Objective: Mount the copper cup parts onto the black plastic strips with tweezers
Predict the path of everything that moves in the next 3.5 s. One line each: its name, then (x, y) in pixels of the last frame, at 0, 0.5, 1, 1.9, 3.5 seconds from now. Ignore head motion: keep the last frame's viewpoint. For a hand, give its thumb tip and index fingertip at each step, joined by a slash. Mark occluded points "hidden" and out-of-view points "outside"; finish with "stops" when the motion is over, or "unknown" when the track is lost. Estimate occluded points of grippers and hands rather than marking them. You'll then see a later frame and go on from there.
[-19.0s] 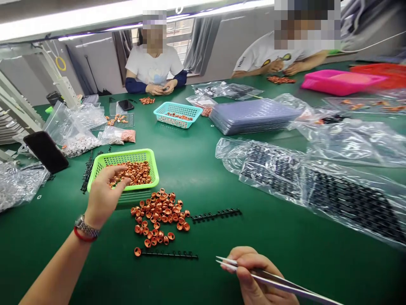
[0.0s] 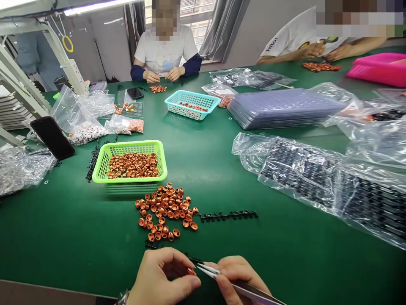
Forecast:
copper cup part: (192, 272) (175, 238) hidden hidden hidden
left hand: (202, 285)/(197, 276) (175, 240)/(178, 233) (178, 232)/(182, 237) (175, 260)/(185, 256) (188, 239)/(193, 238)

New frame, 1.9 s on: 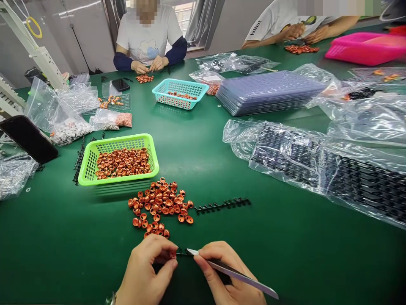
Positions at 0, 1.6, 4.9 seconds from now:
left hand: (172, 259)/(182, 254) (184, 235)/(188, 233) (215, 297)/(200, 281)

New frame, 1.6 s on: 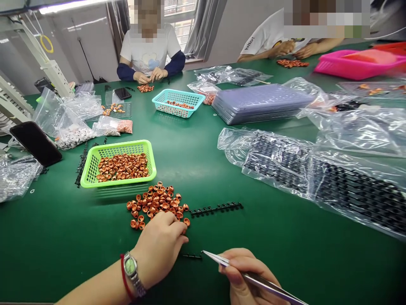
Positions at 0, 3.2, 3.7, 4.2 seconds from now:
copper cup part: hidden (185, 281) (120, 180) hidden
left hand: (180, 238)/(184, 236) (206, 294)/(193, 281) (123, 187)/(126, 178) (157, 230)/(166, 233)

